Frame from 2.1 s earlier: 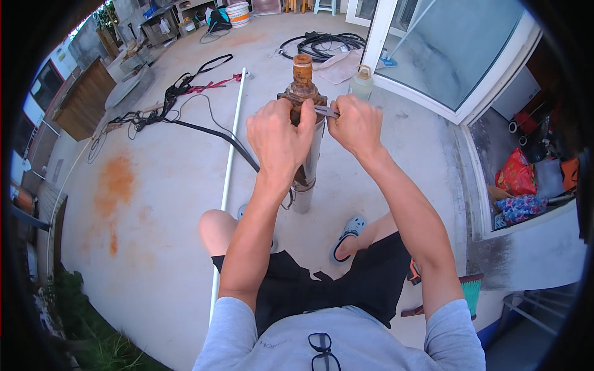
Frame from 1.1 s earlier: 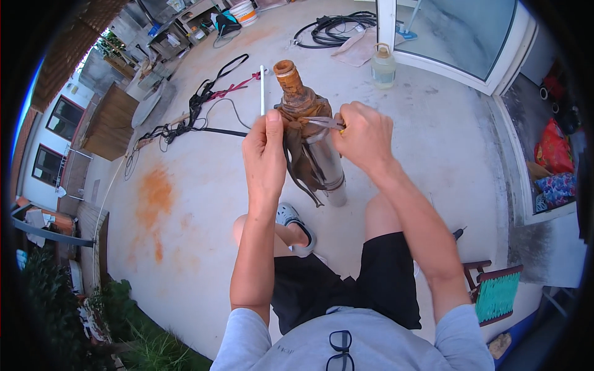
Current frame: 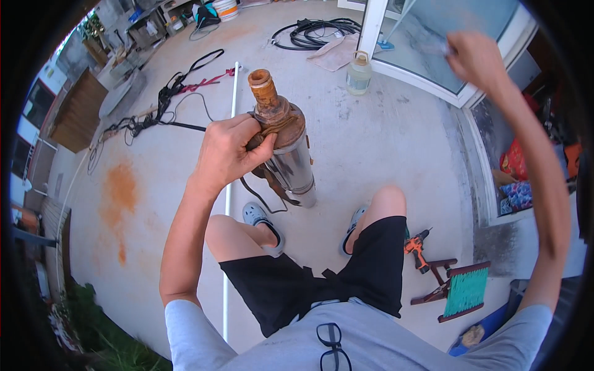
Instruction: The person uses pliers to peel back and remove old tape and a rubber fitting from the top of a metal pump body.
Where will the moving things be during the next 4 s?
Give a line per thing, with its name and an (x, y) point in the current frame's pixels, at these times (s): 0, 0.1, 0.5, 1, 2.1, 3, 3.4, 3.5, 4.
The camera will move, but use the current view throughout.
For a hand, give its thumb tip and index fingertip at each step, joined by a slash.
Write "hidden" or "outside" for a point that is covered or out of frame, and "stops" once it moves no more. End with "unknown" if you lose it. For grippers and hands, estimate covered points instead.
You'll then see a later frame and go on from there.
rusty metal pump: (291, 153) (294, 153) (315, 145) (307, 152) (308, 156) (310, 154) (316, 136) (314, 133) (311, 125)
yellow-handled pliers: (444, 50) (439, 81) (360, 93) (341, 93) (331, 91) (333, 100) stops
old brown strap: (267, 162) (269, 169) (299, 156) (291, 161) (295, 161) (281, 167) (291, 165) (296, 160) (296, 160)
left hand: (272, 135)/(258, 133) (278, 136)/(263, 133) (307, 127)/(295, 117) (309, 123)/(291, 116) (310, 122)/(293, 116) (308, 137)/(289, 125) (304, 146)/(284, 134) (306, 148)/(287, 135) (309, 144)/(283, 133)
right hand: (442, 55)/(448, 53) (437, 85)/(443, 81) (385, 89)/(373, 73) (370, 91)/(352, 66) (342, 87)/(343, 83) (342, 87)/(326, 77) (338, 96)/(330, 83) (339, 98)/(337, 86) (338, 100)/(341, 88)

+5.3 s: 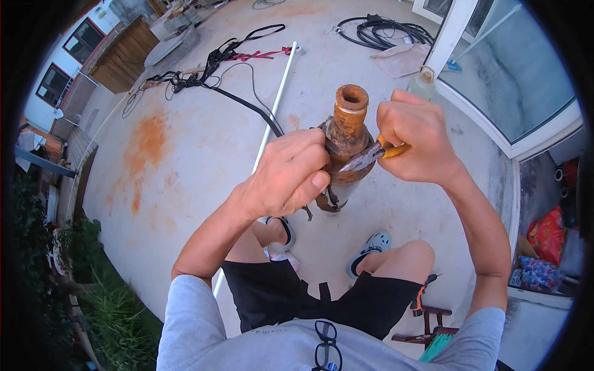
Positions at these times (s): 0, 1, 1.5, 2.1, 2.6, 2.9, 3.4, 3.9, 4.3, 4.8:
rusty metal pump: (345, 162) (333, 185) (345, 155) (344, 152) (348, 151) (332, 149) (353, 150) (345, 153) (336, 148) (342, 171)
yellow-handled pliers: (377, 151) (388, 203) (343, 193) (369, 191) (385, 175) (372, 180) (397, 170) (394, 177) (373, 190) (382, 227)
old brown strap: (324, 197) (311, 192) (311, 188) (324, 197) (329, 209) (307, 215) (336, 206) (340, 215) (324, 209) (319, 178)
left hand: (332, 178)/(315, 170) (322, 176)/(320, 160) (329, 167)/(323, 161) (331, 177)/(325, 162) (333, 179)/(330, 160) (335, 188)/(328, 166) (349, 174)/(345, 163) (343, 185)/(347, 170) (322, 181)/(326, 164) (333, 175)/(320, 163)
right hand: (387, 142)/(399, 140) (376, 205)/(392, 207) (324, 190)/(334, 181) (331, 190)/(348, 174) (351, 175)/(356, 178) (350, 172)/(359, 166) (373, 160)/(377, 159) (369, 167)/(373, 168) (353, 186)/(353, 177) (368, 231)/(371, 211)

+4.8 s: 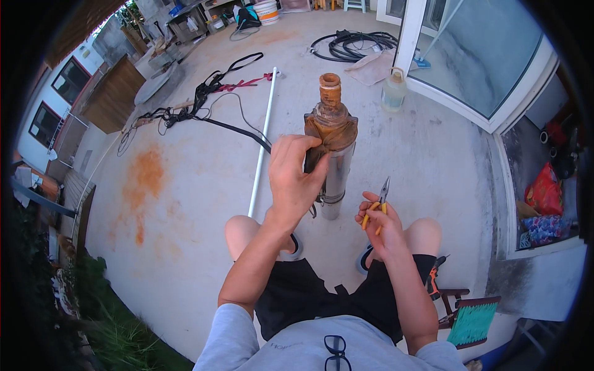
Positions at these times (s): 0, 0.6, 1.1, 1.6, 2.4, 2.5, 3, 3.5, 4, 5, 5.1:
rusty metal pump: (334, 148) (335, 147) (335, 134) (335, 131) (334, 127) (335, 127) (335, 125) (334, 125) (334, 132) (335, 125) (335, 123)
yellow-handled pliers: (381, 204) (385, 167) (396, 150) (394, 150) (394, 151) (395, 151) (382, 155) (372, 154) (367, 162) (361, 165) (352, 166)
old brown strap: (316, 158) (317, 157) (314, 183) (317, 184) (318, 184) (318, 183) (323, 182) (328, 147) (332, 151) (340, 141) (337, 138)
left hand: (327, 154)/(315, 144) (326, 159)/(320, 140) (332, 160)/(329, 139) (329, 157)/(327, 136) (329, 154)/(329, 141) (328, 154)/(328, 141) (329, 157)/(330, 143) (345, 156)/(325, 141) (336, 157)/(322, 146) (347, 148)/(327, 142) (346, 146)/(326, 140)
right hand: (369, 209)/(367, 193) (385, 178)/(381, 160) (406, 157)/(388, 134) (406, 158)/(392, 139) (406, 169)/(406, 168) (406, 170)/(404, 166) (391, 175)/(378, 166) (363, 159)/(367, 157) (357, 167)/(360, 166) (348, 173)/(353, 171) (340, 173)/(344, 171)

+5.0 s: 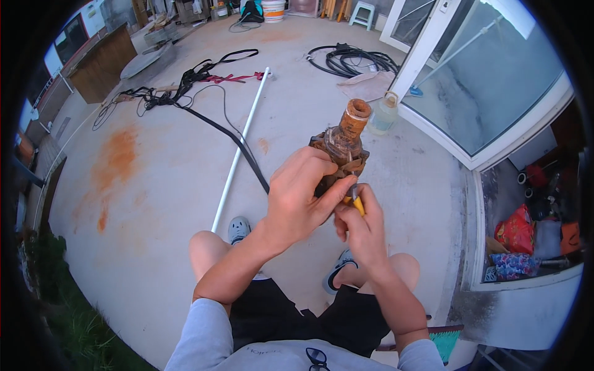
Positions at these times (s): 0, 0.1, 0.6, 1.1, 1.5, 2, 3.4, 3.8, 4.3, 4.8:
rusty metal pump: (341, 153) (342, 151) (347, 146) (345, 146) (352, 143) (329, 149) (333, 198) (325, 207) (332, 210) (329, 190)
yellow-handled pliers: (355, 198) (347, 198) (368, 196) (353, 190) (365, 187) (392, 187) (358, 158) (343, 160) (373, 149) (395, 146)
old brown strap: (343, 172) (341, 168) (341, 168) (345, 164) (352, 161) (365, 166) (347, 145) (329, 184) (339, 197) (342, 194)
left hand: (348, 180)/(330, 172) (348, 178)/(330, 168) (349, 170)/(339, 163) (353, 173)/(335, 167) (361, 169)/(337, 167) (367, 176)/(349, 179) (344, 155)/(326, 140) (339, 122)/(328, 130) (348, 144)/(338, 148) (344, 149)/(336, 149)
right hand: (341, 204)/(346, 202) (333, 204)/(337, 201) (374, 198)/(364, 193) (342, 188)/(363, 179) (352, 186)/(366, 175) (383, 199)/(385, 193) (357, 184)/(364, 174) (350, 181)/(354, 171) (381, 175)/(377, 169) (399, 173)/(384, 169)

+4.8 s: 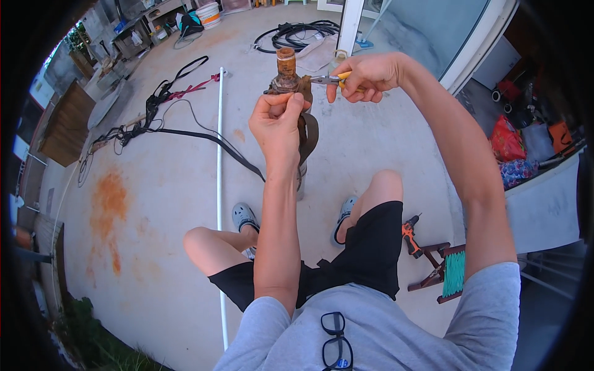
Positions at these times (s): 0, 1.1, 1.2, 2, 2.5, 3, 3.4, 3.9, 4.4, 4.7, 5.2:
rusty metal pump: (297, 130) (300, 130) (301, 130) (280, 127) (286, 126) (284, 111) (281, 110) (281, 108) (276, 110) (276, 110) (279, 99)
yellow-handled pliers: (338, 80) (318, 85) (320, 85) (328, 117) (342, 136) (322, 102) (318, 106) (320, 118) (330, 105) (325, 104) (323, 107)
old brown strap: (308, 130) (307, 138) (310, 138) (294, 135) (300, 136) (300, 124) (295, 117) (294, 116) (298, 105) (298, 109) (298, 113)
left hand: (297, 94)/(291, 97) (300, 91)/(297, 98) (300, 93)/(299, 98) (267, 105)/(271, 96) (284, 117)/(279, 97) (295, 125)/(274, 104) (290, 133)/(270, 113) (289, 141)/(291, 121) (312, 126)/(305, 109) (308, 130)/(298, 115) (294, 120)/(286, 108)
right hand: (350, 99)/(337, 101) (326, 94)/(335, 97) (330, 95)/(339, 101) (324, 128)/(322, 132) (319, 142)/(320, 136) (309, 109)/(311, 110) (305, 111)/(311, 119) (302, 120)/(305, 116) (312, 110)/(308, 99) (309, 112)/(305, 102) (303, 109)/(303, 102)

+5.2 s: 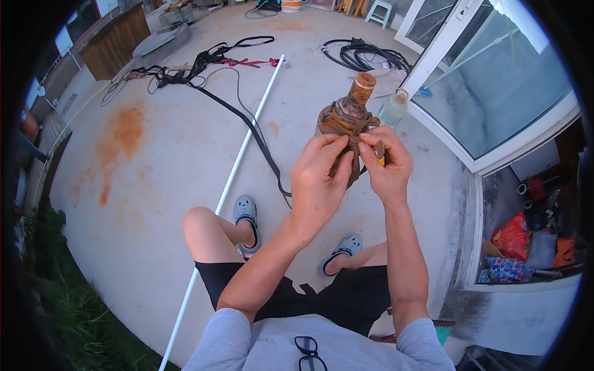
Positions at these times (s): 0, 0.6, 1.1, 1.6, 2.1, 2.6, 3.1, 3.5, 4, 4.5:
rusty metal pump: (342, 125) (345, 143) (337, 153) (335, 154) (334, 155) (348, 119) (346, 117) (339, 123) stops
yellow-handled pliers: (381, 154) (381, 139) (391, 109) (390, 127) (389, 134) (381, 142) (375, 142) (368, 139) (378, 135) (380, 145)
old brown strap: (354, 148) (358, 161) (366, 147) (365, 152) (364, 157) (362, 165) (351, 177) (346, 166) (353, 162) (352, 167)
left hand: (348, 154)/(345, 139) (350, 139)/(339, 128) (346, 135)/(344, 118) (347, 131)/(358, 111) (349, 137)/(342, 125) (355, 148)/(345, 143) (350, 154)/(345, 145) (340, 158)/(334, 145) (343, 136)/(352, 152) (351, 139)/(349, 152)
right hand: (360, 145)/(364, 139) (358, 143)/(361, 123) (374, 122)/(369, 114) (371, 128)/(370, 122) (373, 142)/(367, 130) (368, 151)/(361, 134) (361, 156)/(358, 141) (353, 151)/(351, 140) (361, 145)/(361, 133) (370, 158)/(363, 138)

